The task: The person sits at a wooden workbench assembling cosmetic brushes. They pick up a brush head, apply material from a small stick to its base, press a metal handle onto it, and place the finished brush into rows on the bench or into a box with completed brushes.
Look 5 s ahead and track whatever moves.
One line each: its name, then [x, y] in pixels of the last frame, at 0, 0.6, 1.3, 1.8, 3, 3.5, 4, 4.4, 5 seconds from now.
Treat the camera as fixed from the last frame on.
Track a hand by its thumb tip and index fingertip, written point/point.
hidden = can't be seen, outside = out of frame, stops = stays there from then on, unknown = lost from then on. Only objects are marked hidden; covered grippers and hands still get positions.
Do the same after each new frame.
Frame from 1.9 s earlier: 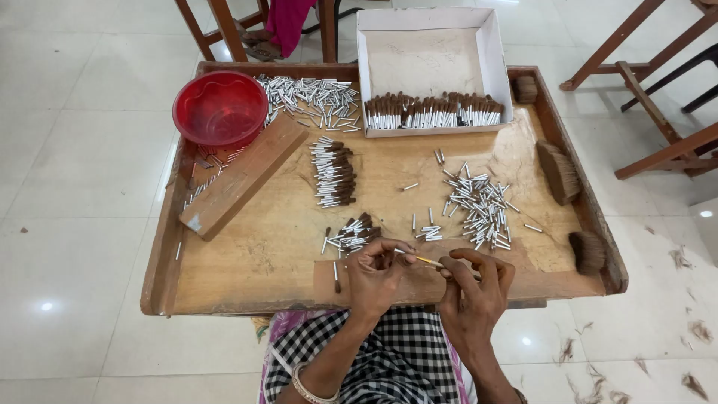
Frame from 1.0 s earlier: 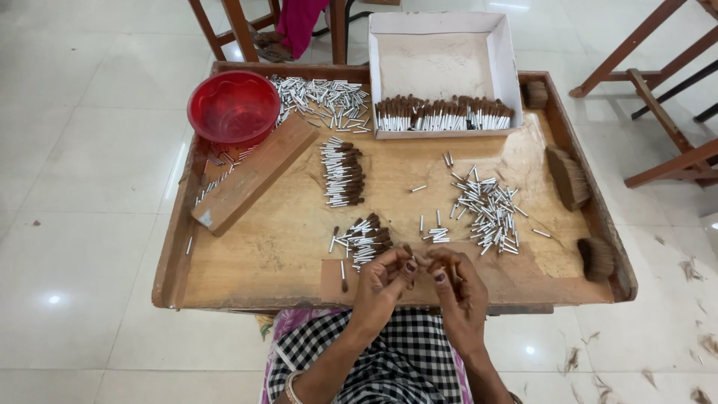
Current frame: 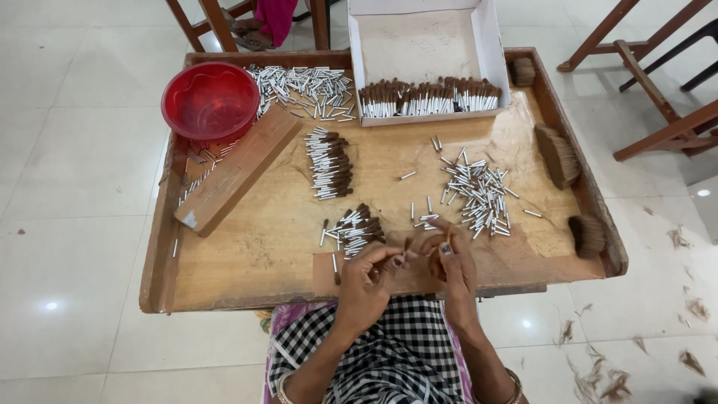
thin yellow-tipped stick: [447, 241] [443, 238] [436, 257] [431, 256] [415, 269] [424, 267] [427, 266] [440, 266] [438, 280]
brush head with metal ferrule: hidden hidden [399, 241] [399, 246] [374, 264] hidden hidden hidden hidden
brush head with metal ferrule: hidden hidden [412, 289] [412, 289] [412, 289] [404, 271] [397, 253] [416, 261] [411, 261]
left hand: [399, 260]/[405, 253] [414, 259]/[411, 232] [408, 247]/[406, 242] [402, 251]/[405, 244] [358, 239]/[365, 222] [414, 274]/[421, 265] [401, 255]/[399, 254] [407, 266]/[412, 255] [410, 266]/[414, 268]
right hand: [442, 249]/[432, 226] [437, 246]/[431, 234] [453, 264]/[447, 255] [440, 261]/[432, 257] [432, 277]/[424, 266] [447, 273]/[436, 259] [452, 276]/[443, 265] [440, 268]/[437, 257] [419, 275]/[419, 265]

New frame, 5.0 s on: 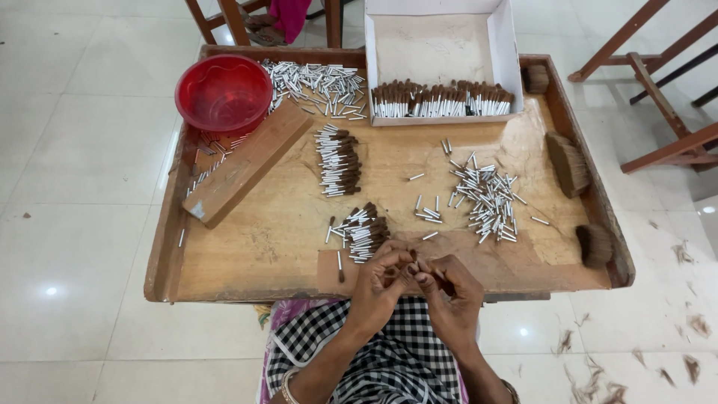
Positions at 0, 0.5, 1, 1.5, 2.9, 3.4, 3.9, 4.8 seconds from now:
thin yellow-tipped stick: [442, 279] [421, 229] [432, 257] [434, 250] [420, 245] [437, 250] [454, 259] [417, 248]
brush head with metal ferrule: [430, 236] [427, 244] [394, 244] [402, 246] hidden hidden hidden hidden
brush head with metal ferrule: hidden hidden hidden hidden hidden [403, 237] [427, 250] [386, 271]
left hand: [414, 265]/[418, 267] [382, 256]/[396, 237] [404, 250]/[402, 246] [403, 254]/[406, 245] [405, 255]/[417, 239] [413, 242]/[411, 235] [420, 258]/[423, 250] [379, 245]/[390, 235]
right hand: [423, 273]/[423, 263] [447, 249]/[441, 234] [451, 265]/[446, 256] [437, 258]/[432, 254] [443, 246]/[434, 237] [457, 258]/[451, 250] [442, 260]/[438, 243] [434, 252]/[426, 245]

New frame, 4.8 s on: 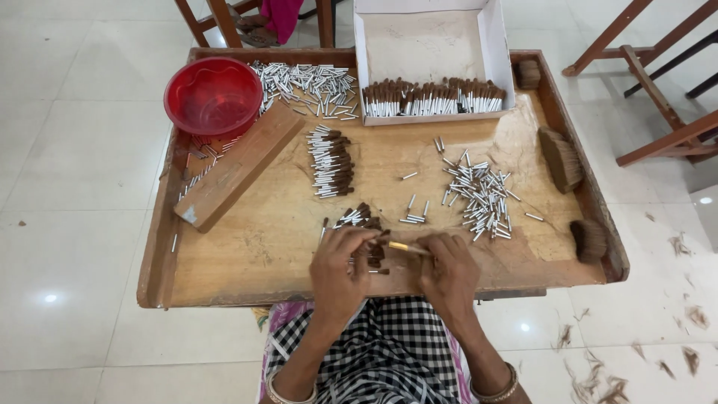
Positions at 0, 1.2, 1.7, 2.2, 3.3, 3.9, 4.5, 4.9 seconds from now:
thin yellow-tipped stick: [411, 248] [422, 256] [435, 252] [451, 251] [441, 249] [423, 259] [462, 261] [431, 262]
brush head with metal ferrule: hidden hidden hidden hidden [418, 247] [396, 249] [413, 256] [390, 243]
left hand: [372, 246]/[383, 235] [389, 250]/[390, 246] [392, 255]/[397, 249] [400, 265]/[406, 260] [401, 246]/[408, 240] [403, 251]/[404, 245] [409, 268]/[415, 260] [390, 252]/[392, 243]
right hand: [427, 252]/[420, 245] [440, 266]/[431, 255] [435, 258]/[430, 255] [425, 250]/[413, 243] [432, 249]/[433, 232] [432, 261]/[426, 254] [425, 253]/[415, 249] [430, 265]/[422, 257]

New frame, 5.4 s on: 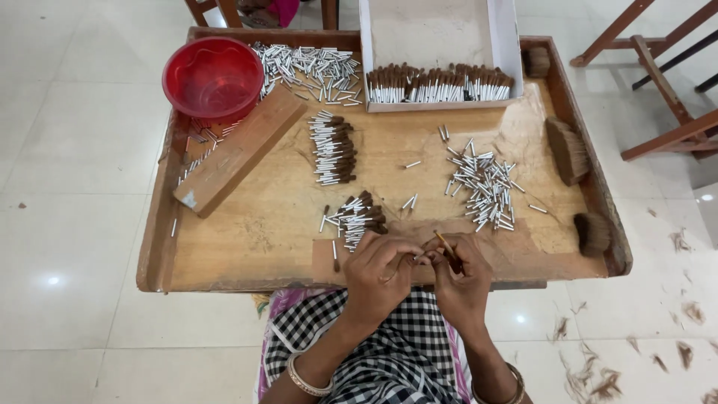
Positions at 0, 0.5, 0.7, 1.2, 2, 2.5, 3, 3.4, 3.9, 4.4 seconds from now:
thin yellow-tipped stick: [447, 245] [431, 255] [431, 254] [476, 259] [403, 200] [437, 239] [429, 247] [474, 260] [436, 266] [415, 223]
brush head with metal ferrule: [421, 257] [398, 245] [399, 241] [422, 253] [380, 263] hidden hidden hidden hidden hidden
brush head with metal ferrule: hidden hidden hidden hidden hidden [397, 224] [401, 233] [420, 248] [405, 242] hidden
brush head with metal ferrule: hidden hidden hidden hidden hidden hidden [407, 222] [407, 222] [407, 222] [405, 237]
left hand: [416, 252]/[417, 247] [408, 247]/[406, 242] [408, 246]/[409, 241] [418, 265]/[425, 253] [368, 231]/[371, 218] [405, 229]/[404, 224] [406, 236]/[407, 230] [418, 256]/[424, 250] [408, 252]/[411, 251] [386, 241]/[395, 225]
right hand: [430, 252]/[431, 247] [450, 263]/[440, 251] [438, 259]/[431, 250] [432, 248]/[427, 248] [423, 215]/[416, 203] [455, 246]/[447, 239] [440, 255]/[433, 249] [428, 246]/[426, 244] [412, 253]/[416, 256] [428, 236]/[423, 224]

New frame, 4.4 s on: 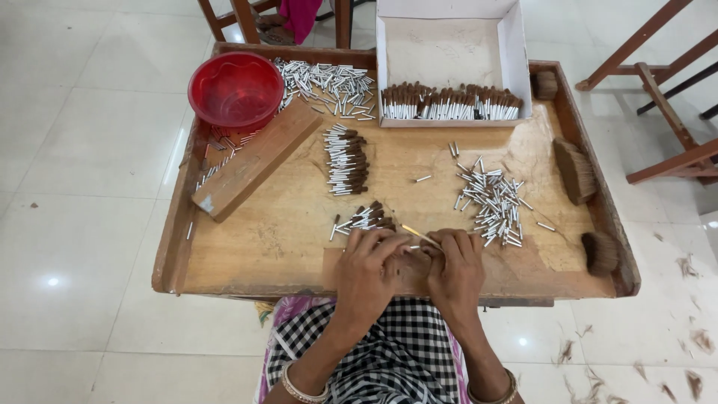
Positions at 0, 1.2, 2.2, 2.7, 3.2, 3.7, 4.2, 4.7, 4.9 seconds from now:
thin yellow-tipped stick: [422, 236] [431, 259] [428, 286] [410, 215] [435, 249] [466, 253] [468, 264] [448, 197] [429, 201]
brush head with metal ferrule: [423, 178] [423, 178] [423, 178] [410, 223] [400, 239] [421, 246] [417, 249] [390, 273] [390, 273]
left hand: [394, 252]/[404, 237] [406, 248]/[406, 243] [405, 254]/[412, 255] [387, 235]/[393, 220] [408, 243]/[406, 239] [413, 252]/[420, 242] [423, 263]/[426, 261] [369, 243]/[381, 231] [383, 242]/[391, 226]
right hand: [435, 249]/[431, 237] [445, 263]/[438, 255] [418, 264]/[418, 266] [425, 218]/[419, 208] [455, 258]/[448, 249] [444, 252]/[442, 243] [453, 256]/[442, 239] [454, 212]/[459, 205] [447, 221]/[448, 212]

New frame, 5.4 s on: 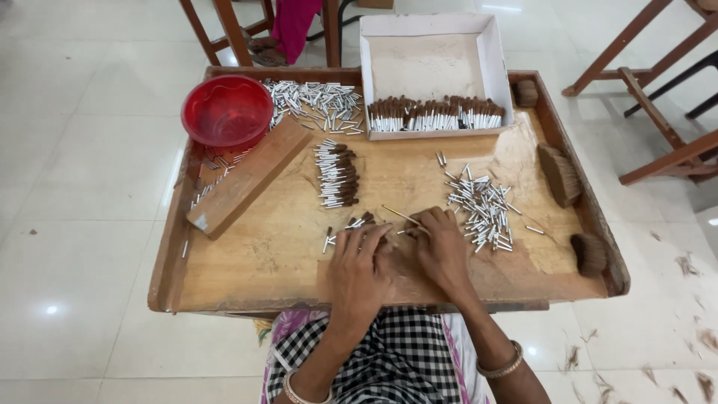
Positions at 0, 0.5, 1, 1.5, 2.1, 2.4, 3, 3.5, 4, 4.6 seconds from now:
thin yellow-tipped stick: [403, 215] [430, 253] [422, 254] [475, 258] [445, 219] [433, 204] [460, 254] [438, 249] [446, 244] [477, 241]
brush head with metal ferrule: [403, 232] [389, 240] [391, 245] [423, 258] [382, 270] [382, 270] hidden hidden hidden hidden
brush head with metal ferrule: hidden hidden hidden hidden hidden hidden [438, 249] [407, 236] [418, 234] [429, 230]
left hand: [388, 244]/[385, 226] [393, 244]/[395, 241] [395, 250]/[398, 244] [418, 271]/[423, 264] [370, 245]/[379, 235] [361, 235]/[366, 225] [428, 250]/[431, 242] [412, 239]/[411, 235] [422, 242]/[423, 237] [434, 245]/[439, 240]
right hand: [417, 232]/[411, 225] [440, 259]/[437, 248] [433, 256]/[426, 249] [433, 255]/[424, 253] [466, 214]/[463, 199] [456, 216]/[447, 204] [449, 251]/[451, 243] [458, 259]/[451, 248] [451, 255]/[450, 244] [455, 243]/[453, 226]

